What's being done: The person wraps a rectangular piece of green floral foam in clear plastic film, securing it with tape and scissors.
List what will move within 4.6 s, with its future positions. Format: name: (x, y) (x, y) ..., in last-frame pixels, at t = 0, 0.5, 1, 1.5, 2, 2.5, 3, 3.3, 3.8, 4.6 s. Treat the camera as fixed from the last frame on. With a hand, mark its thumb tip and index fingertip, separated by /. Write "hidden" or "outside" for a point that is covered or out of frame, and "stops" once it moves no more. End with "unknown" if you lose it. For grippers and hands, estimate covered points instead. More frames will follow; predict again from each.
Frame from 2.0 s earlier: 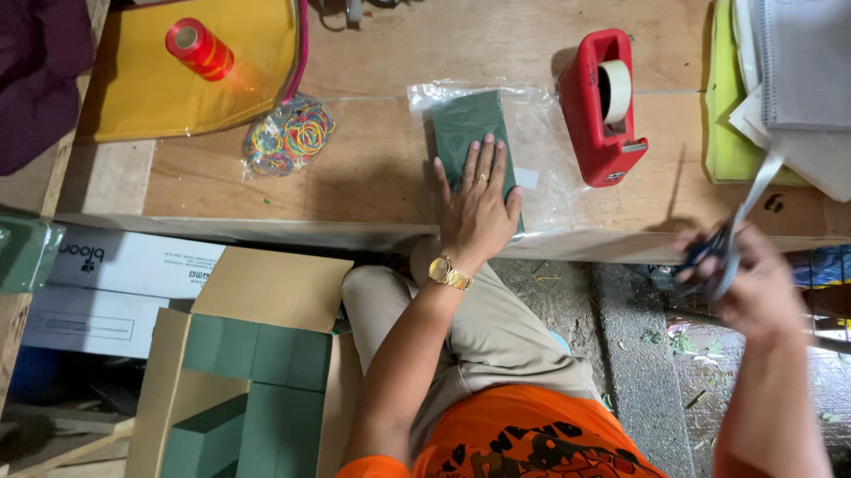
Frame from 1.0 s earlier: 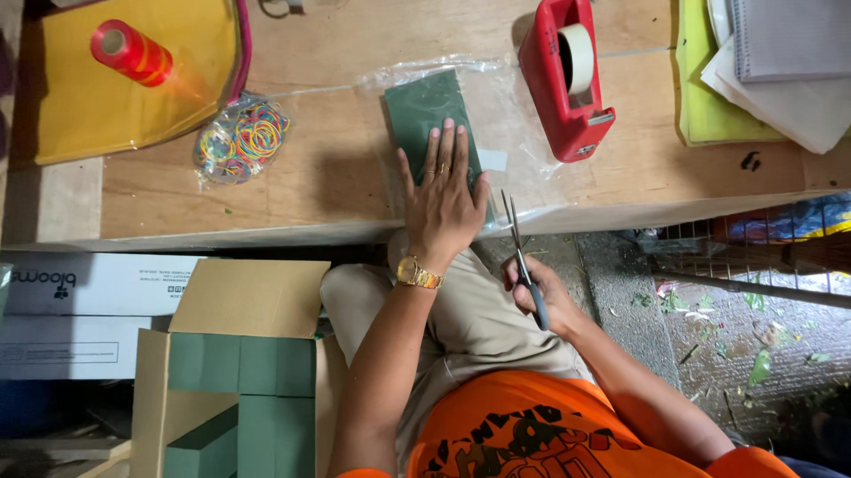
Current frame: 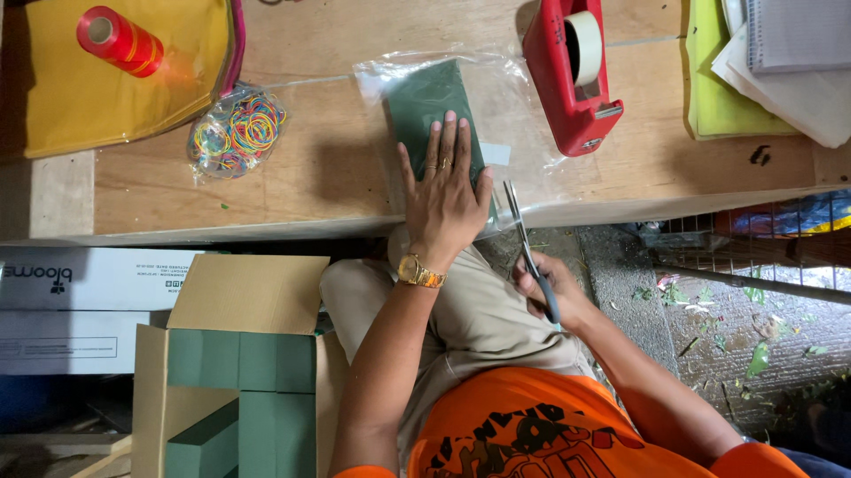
blue-handled scissors: (525, 247) (517, 217) (518, 215) (511, 185) (513, 174) (509, 150) (500, 127) (500, 128) (494, 113) (542, 114)
right hand: (516, 273)/(517, 281) (513, 237)/(508, 247) (502, 233)/(506, 245) (504, 188)/(499, 210) (496, 181)/(506, 206) (500, 147)/(494, 179) (486, 126)/(485, 155) (480, 130)/(486, 158) (473, 112)/(480, 141) (514, 134)/(523, 140)

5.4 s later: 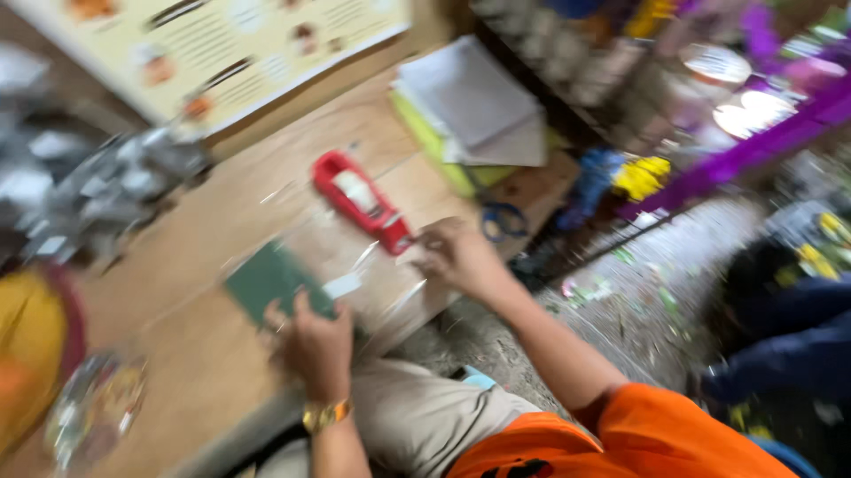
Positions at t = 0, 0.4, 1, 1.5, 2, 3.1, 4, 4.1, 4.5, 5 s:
green floral foam block in clear film: (289, 300) (292, 335) (291, 327) (303, 330) (307, 323) (290, 324) (293, 323) (293, 323) (298, 326) (302, 327)
clear plastic film offcut: (392, 281) (400, 287) (337, 301) (398, 290) hidden hidden hidden hidden hidden hidden
left hand: (337, 307)/(306, 292) (317, 366)/(300, 315) (313, 370)/(294, 324) (315, 366)/(305, 323) (314, 359)/(309, 316) (341, 333)/(304, 287) (341, 331)/(303, 282) (341, 331)/(303, 281) (343, 333)/(313, 279) (344, 334)/(311, 282)
right hand: (410, 263)/(418, 240) (406, 274)/(398, 261) (367, 277)/(348, 260) (389, 303)/(401, 299) (437, 368)/(446, 366) (334, 314)/(312, 305) (372, 271)/(375, 244) (371, 273)/(376, 248) (395, 205)/(391, 187) (399, 212)/(403, 206)

